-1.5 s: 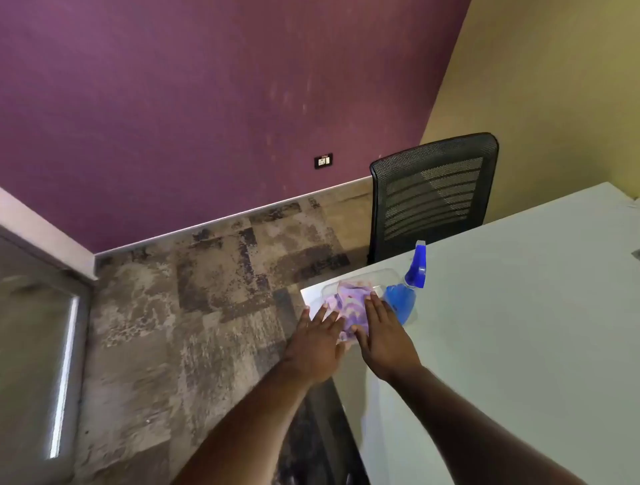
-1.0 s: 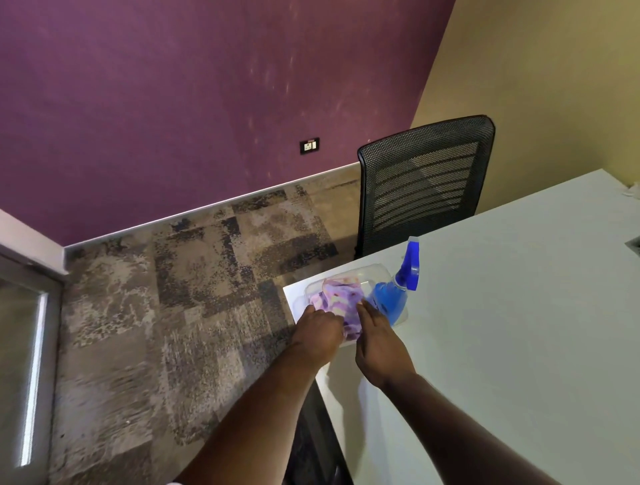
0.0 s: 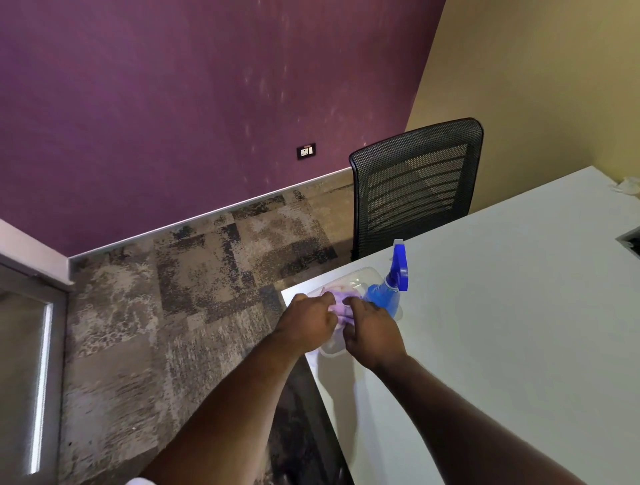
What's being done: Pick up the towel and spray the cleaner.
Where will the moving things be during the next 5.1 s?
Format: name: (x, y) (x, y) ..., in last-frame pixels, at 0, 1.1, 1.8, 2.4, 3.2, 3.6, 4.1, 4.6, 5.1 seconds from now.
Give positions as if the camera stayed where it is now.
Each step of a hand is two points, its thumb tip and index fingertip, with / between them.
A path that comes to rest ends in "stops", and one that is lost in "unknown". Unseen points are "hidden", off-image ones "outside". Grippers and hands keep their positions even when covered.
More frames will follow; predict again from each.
purple and white chevron towel: (341, 306) (264, 174) (278, 208) (300, 234) (290, 204) (232, 17) hidden hidden hidden
blue spray bottle: (387, 289) (387, 289) (387, 289) (378, 301) (367, 286) (348, 220) (348, 62) outside (331, 44)
left hand: (330, 310)/(330, 303) (256, 145)/(251, 133) (256, 175)/(260, 174) (287, 210)/(287, 207) (272, 167)/(273, 169) outside unknown
right hand: (340, 317)/(345, 298) (289, 118)/(331, 53) (374, 273)/(412, 238) (380, 285)/(401, 259) (364, 260)/(383, 233) (361, 88)/(398, 85) unknown

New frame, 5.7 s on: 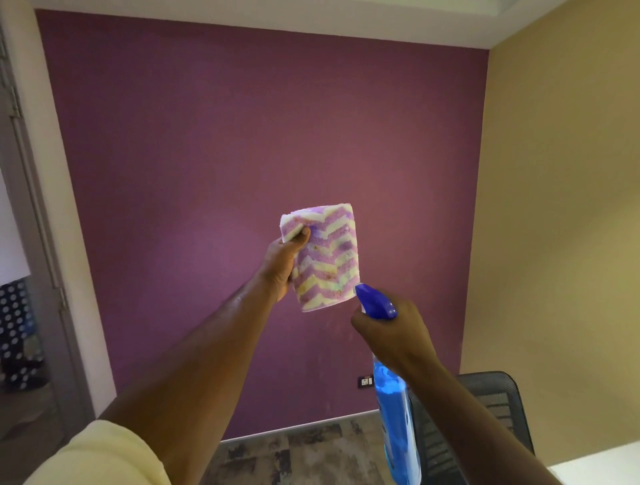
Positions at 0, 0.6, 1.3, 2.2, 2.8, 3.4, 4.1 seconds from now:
purple and white chevron towel: (323, 257) (326, 264) (324, 270) (333, 279) (344, 310) (341, 367) (339, 396)
blue spray bottle: (392, 392) (377, 409) (376, 377) (400, 355) (412, 413) outside outside
left hand: (312, 229)/(317, 234) (313, 237)/(317, 242) (314, 243)/(318, 246) (322, 252)/(326, 255) (335, 285)/(337, 287) (335, 345)/(335, 346) (334, 374)/(333, 376)
right hand: (360, 318)/(365, 319) (340, 335)/(356, 345) (348, 302)/(360, 310) (377, 279)/(386, 290) (395, 355)/(406, 353) (412, 459)/(420, 446) outside

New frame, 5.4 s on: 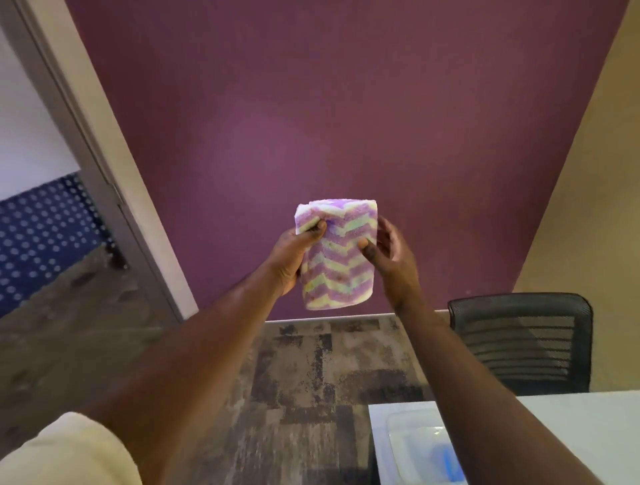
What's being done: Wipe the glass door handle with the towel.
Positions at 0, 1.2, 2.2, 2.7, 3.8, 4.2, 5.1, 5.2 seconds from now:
purple and white chevron towel: (337, 253) (74, 215) outside outside outside outside outside outside
left hand: (327, 227)/(331, 229) (38, 180)/(44, 185) outside outside outside outside outside outside
right hand: (358, 243)/(371, 222) (68, 195)/(75, 192) outside outside outside outside outside outside

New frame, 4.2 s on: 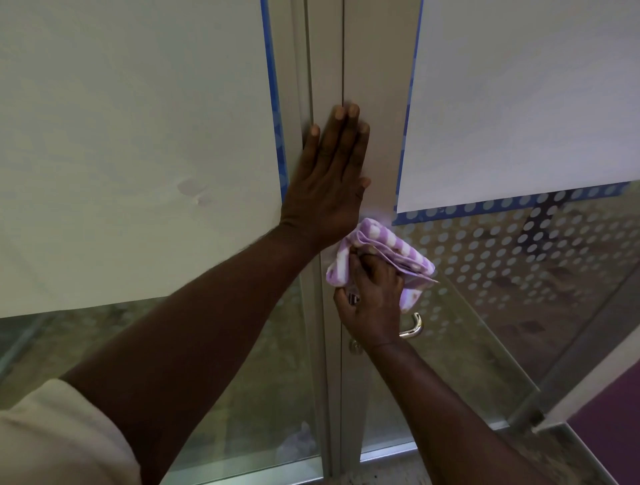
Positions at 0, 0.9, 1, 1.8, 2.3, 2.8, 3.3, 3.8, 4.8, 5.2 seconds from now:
purple and white chevron towel: (383, 256) (390, 293) (395, 277) (396, 301) (395, 301) (387, 279) (385, 307) (388, 309) (397, 318) (384, 319)
right hand: (344, 287)/(351, 252) (361, 311)/(355, 293) (367, 298)/(363, 281) (371, 327)/(360, 304) (368, 319)/(357, 307) (362, 296)/(352, 278) (361, 345)/(347, 323) (356, 332)/(365, 329) (388, 352)/(384, 336) (360, 347)/(358, 333)

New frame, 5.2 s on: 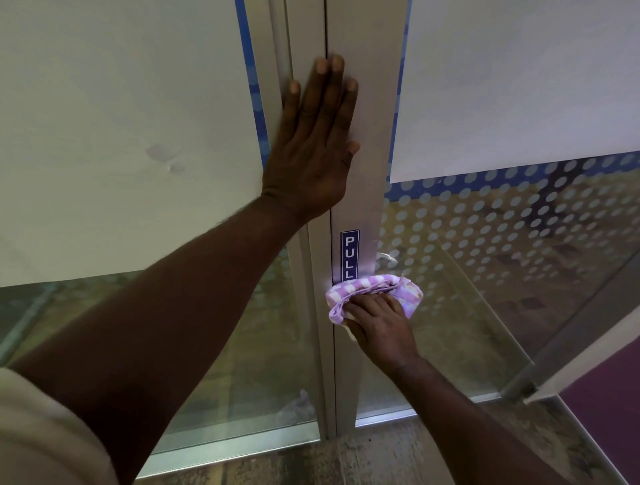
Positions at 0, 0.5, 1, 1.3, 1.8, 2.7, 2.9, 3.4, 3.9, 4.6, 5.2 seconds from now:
purple and white chevron towel: (375, 294) (388, 294) (399, 292) (403, 291) (410, 301) (371, 341) (378, 316) (406, 305) (411, 338) (446, 298) (424, 298)
left hand: (343, 131)/(333, 79) (341, 128)/(329, 78) (339, 130)/(328, 80) (339, 131)/(326, 81) (340, 130)/(326, 80) (352, 146)/(343, 88) (396, 220)/(392, 167) (407, 280)/(400, 265) (419, 294)/(409, 291) (377, 212)/(374, 182) (349, 188)/(353, 143)
right hand: (350, 322)/(348, 308) (379, 326)/(373, 309) (399, 321)/(391, 301) (405, 314)/(400, 294) (415, 306)/(410, 300) (398, 321)/(382, 315) (417, 300)/(393, 285) (477, 260)/(408, 267) (423, 307)/(411, 304) (462, 300)/(463, 300) (419, 336)/(414, 293)

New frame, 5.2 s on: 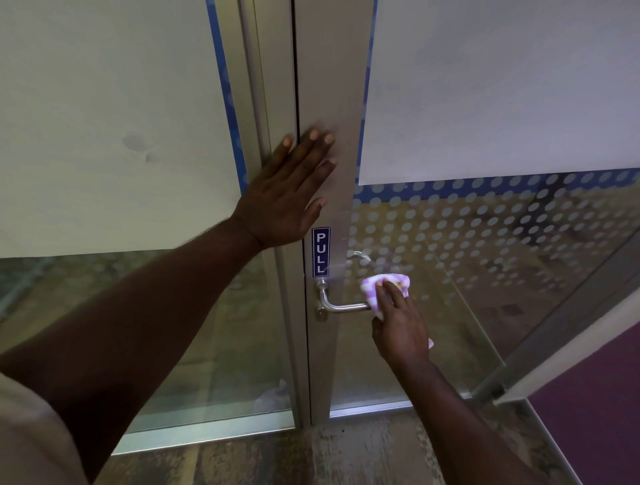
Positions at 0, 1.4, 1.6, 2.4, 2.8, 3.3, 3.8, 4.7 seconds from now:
purple and white chevron towel: (390, 296) (357, 305) (364, 304) (372, 323) (337, 332) (317, 329) (336, 340) (388, 320)
left hand: (318, 188)/(323, 146) (319, 185)/(323, 144) (319, 185)/(323, 144) (318, 186)/(322, 145) (318, 185)/(321, 145) (319, 185)/(322, 146) (318, 186)/(323, 146) (386, 292)/(378, 248)
right hand: (382, 331)/(381, 291) (333, 334)/(321, 303) (343, 334)/(332, 301) (381, 309)/(375, 301) (351, 333)/(350, 315) (329, 328)/(326, 310) (349, 333)/(337, 317) (400, 307)/(387, 279)

